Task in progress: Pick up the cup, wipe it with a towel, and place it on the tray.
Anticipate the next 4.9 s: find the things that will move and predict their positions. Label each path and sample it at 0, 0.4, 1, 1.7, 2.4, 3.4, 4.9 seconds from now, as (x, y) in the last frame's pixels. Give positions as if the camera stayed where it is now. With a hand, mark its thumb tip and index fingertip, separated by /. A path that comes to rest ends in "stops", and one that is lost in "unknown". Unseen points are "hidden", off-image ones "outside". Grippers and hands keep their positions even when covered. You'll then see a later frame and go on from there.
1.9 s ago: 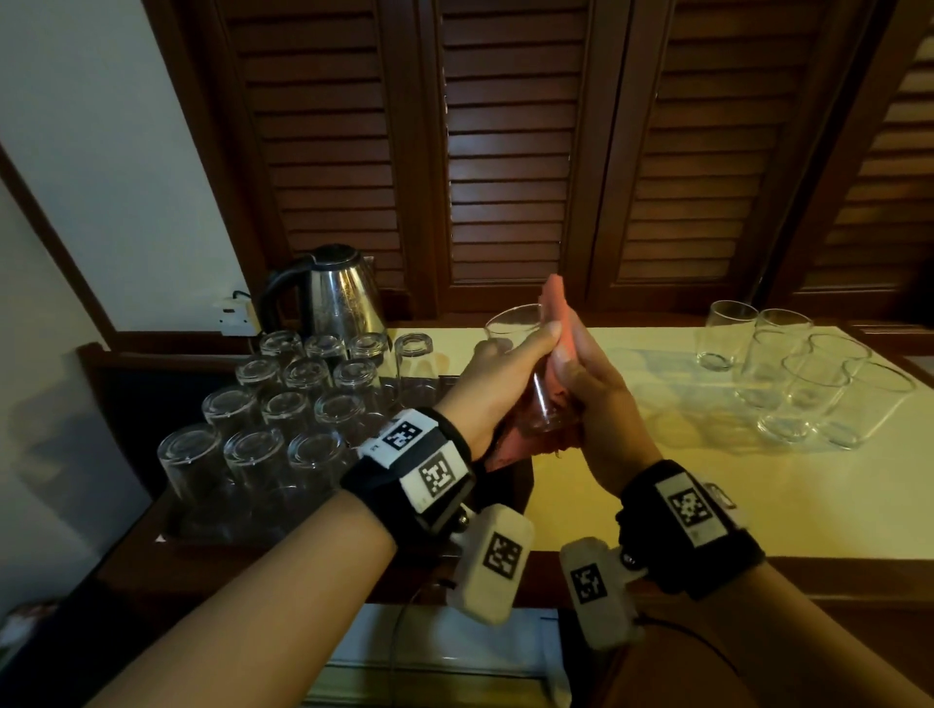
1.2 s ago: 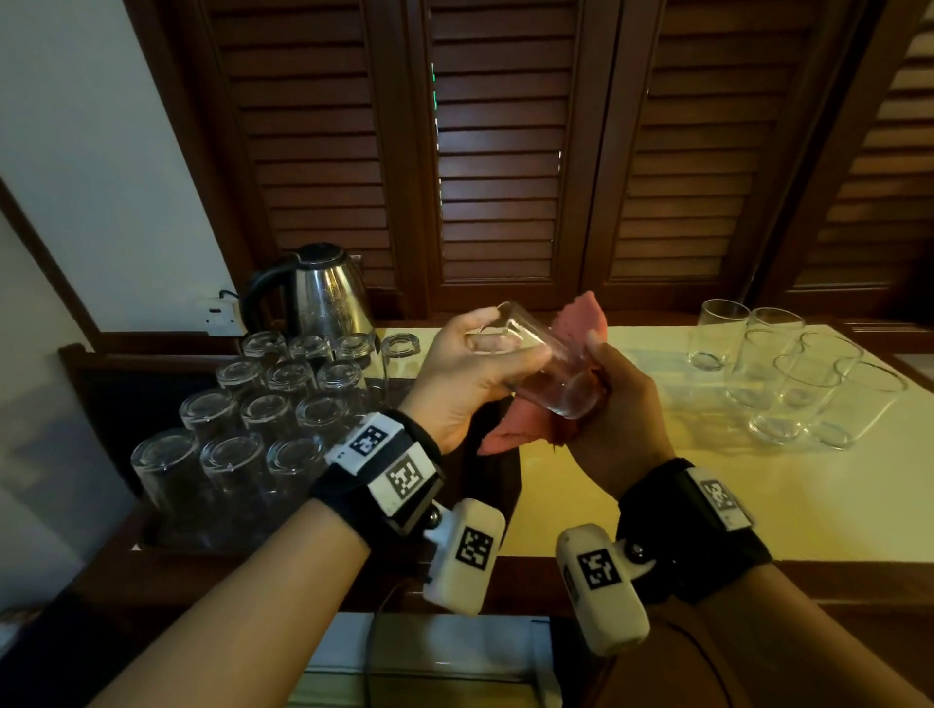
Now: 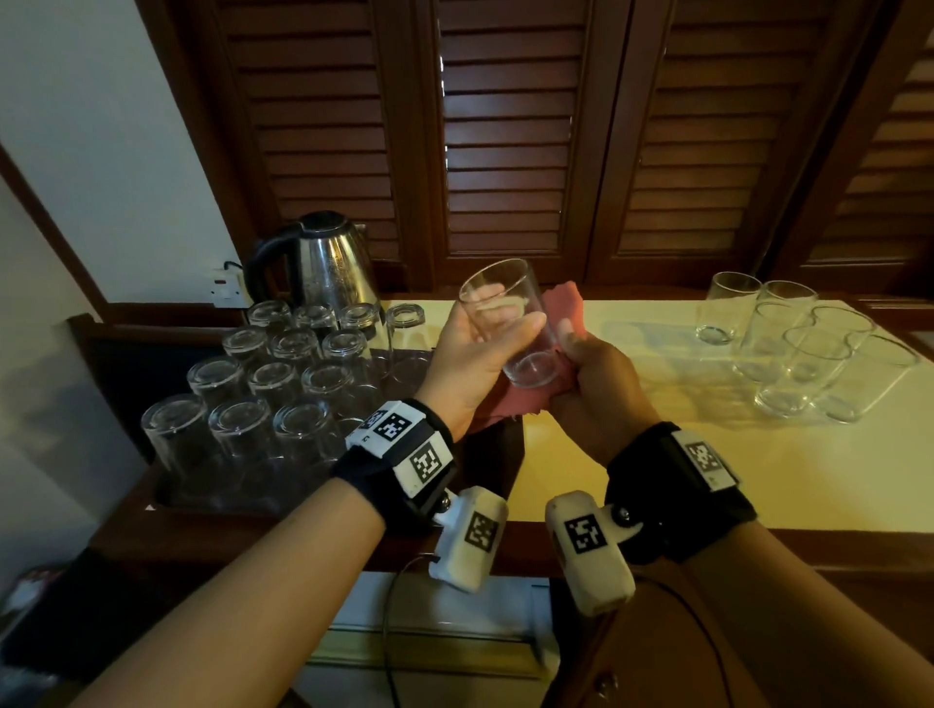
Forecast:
clear glass cup: (511, 323) (499, 334) (488, 370) (494, 365) (522, 327) (528, 331) (490, 324)
pink towel: (547, 358) (576, 342) (552, 342) (549, 364) (559, 338) (559, 343) (513, 343)
left hand: (534, 332)/(504, 300) (547, 325)/(521, 291) (545, 369)/(532, 328) (543, 380)/(535, 342) (530, 353)/(535, 328) (530, 354)/(521, 325) (502, 348)/(471, 292)
right hand: (558, 327)/(522, 322) (590, 321)/(579, 305) (557, 324)/(518, 314) (555, 343)/(528, 329) (550, 352)/(539, 317) (552, 343)/(542, 326) (512, 322)/(502, 323)

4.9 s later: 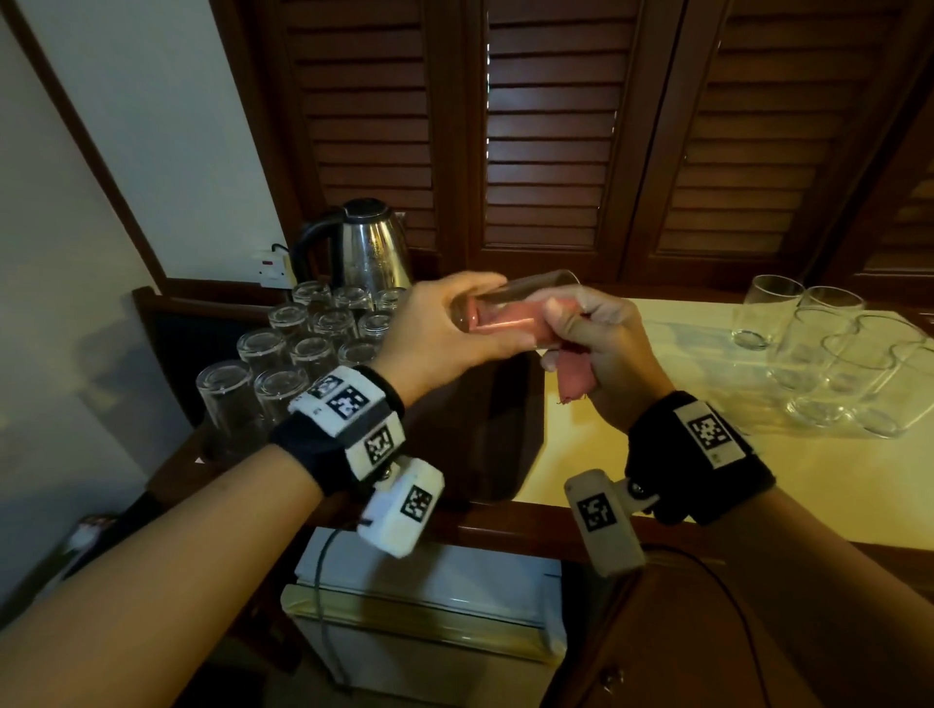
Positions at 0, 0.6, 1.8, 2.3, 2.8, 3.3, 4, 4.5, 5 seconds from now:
clear glass cup: (517, 309) (512, 298) (478, 283) (464, 294) (463, 306) hidden hidden hidden hidden
pink towel: (537, 328) (527, 311) (506, 294) (492, 307) (500, 326) hidden hidden hidden hidden
left hand: (526, 332)/(500, 278) (507, 334)/(491, 253) (474, 286)/(465, 265) (454, 315)/(443, 265) (455, 312)/(450, 278) unknown
right hand: (537, 308)/(528, 308) (529, 305)/(523, 293) (499, 300)/(494, 277) (484, 312)/(479, 288) (482, 344)/(488, 314) unknown

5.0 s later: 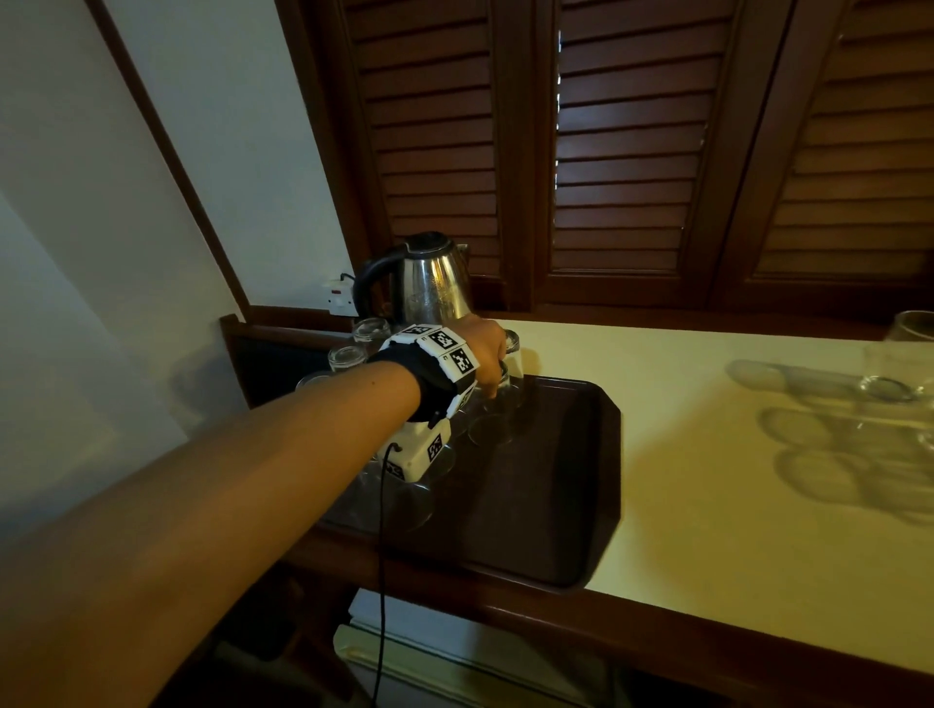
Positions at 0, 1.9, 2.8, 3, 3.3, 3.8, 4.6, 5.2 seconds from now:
clear glass cup: hidden hidden (543, 460) (541, 459) (571, 453) (577, 457) (592, 473) (591, 474)
pink towel: hidden hidden (578, 458) (577, 464) (586, 479) (612, 483) (615, 487) (621, 483)

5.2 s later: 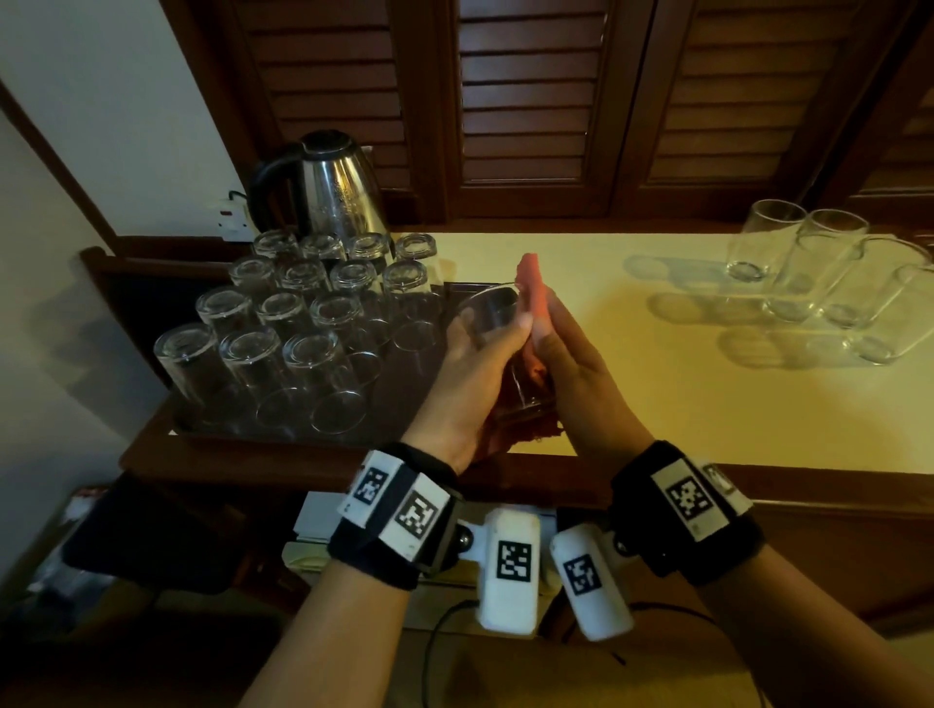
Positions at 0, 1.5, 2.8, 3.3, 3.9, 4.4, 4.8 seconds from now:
clear glass cup: (509, 350) (499, 339) (503, 323) (484, 325) (490, 332) (477, 312) (432, 300)
pink towel: (534, 347) (516, 366) (539, 374) (534, 325) (533, 311) (517, 336) (505, 365)
left hand: (527, 315)/(495, 305) (481, 310)/(509, 315) (495, 330)/(469, 302) (506, 358)/(453, 298) (512, 362)/(465, 304) (503, 338)/(440, 265) (440, 275)/(426, 250)
right hand: (534, 324)/(527, 272) (535, 318)/(503, 301) (567, 309)/(515, 306) (545, 318)/(511, 308) (559, 292)/(518, 291) (544, 309)/(508, 305) (524, 328)/(504, 324)

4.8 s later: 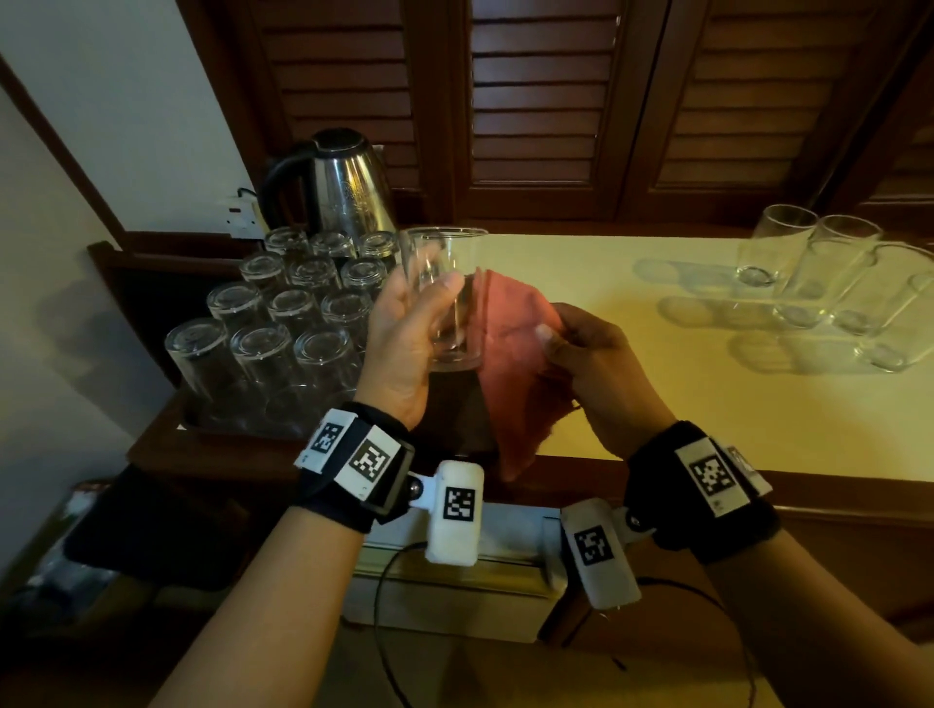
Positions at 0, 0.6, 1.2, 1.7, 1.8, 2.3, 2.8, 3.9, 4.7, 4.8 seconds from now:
clear glass cup: (447, 298) (473, 334) (484, 343) (493, 330) (499, 330) (502, 275) (500, 231) (505, 255) (508, 275) (508, 274)
pink towel: (518, 365) (527, 291) (541, 355) (513, 341) (516, 341) (515, 285) (513, 238) (515, 259) (513, 277) (517, 277)
left hand: (456, 273)/(441, 248) (511, 339)/(500, 298) (520, 347)/(523, 303) (516, 334)/(515, 302) (523, 332)/(520, 303) (506, 317)/(494, 247) (494, 247)/(479, 202) (506, 305)/(490, 216) (501, 324)/(502, 222) (512, 311)/(482, 240)
right hand: (537, 328)/(517, 323) (539, 276)/(523, 253) (530, 360)/(504, 332) (524, 377)/(505, 317) (511, 360)/(505, 317) (516, 308)/(509, 266) (511, 258)/(504, 223) (519, 278)/(516, 245) (527, 283)/(515, 265) (535, 286)/(521, 266)

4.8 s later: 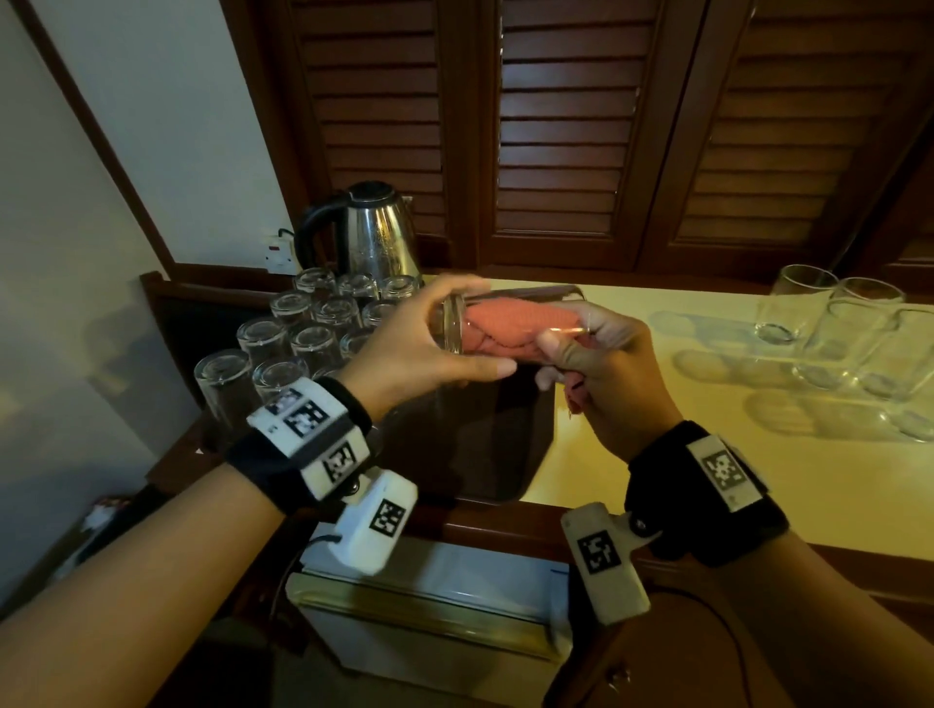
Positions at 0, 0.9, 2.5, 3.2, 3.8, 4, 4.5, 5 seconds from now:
clear glass cup: (514, 326) (494, 313) hidden hidden hidden (426, 375) (426, 375) hidden
pink towel: (522, 328) (504, 323) hidden hidden hidden hidden hidden hidden
left hand: (514, 362)/(492, 292) (494, 349)/(478, 301) unknown
right hand: (539, 339)/(527, 319) (518, 327)/(510, 310) unknown

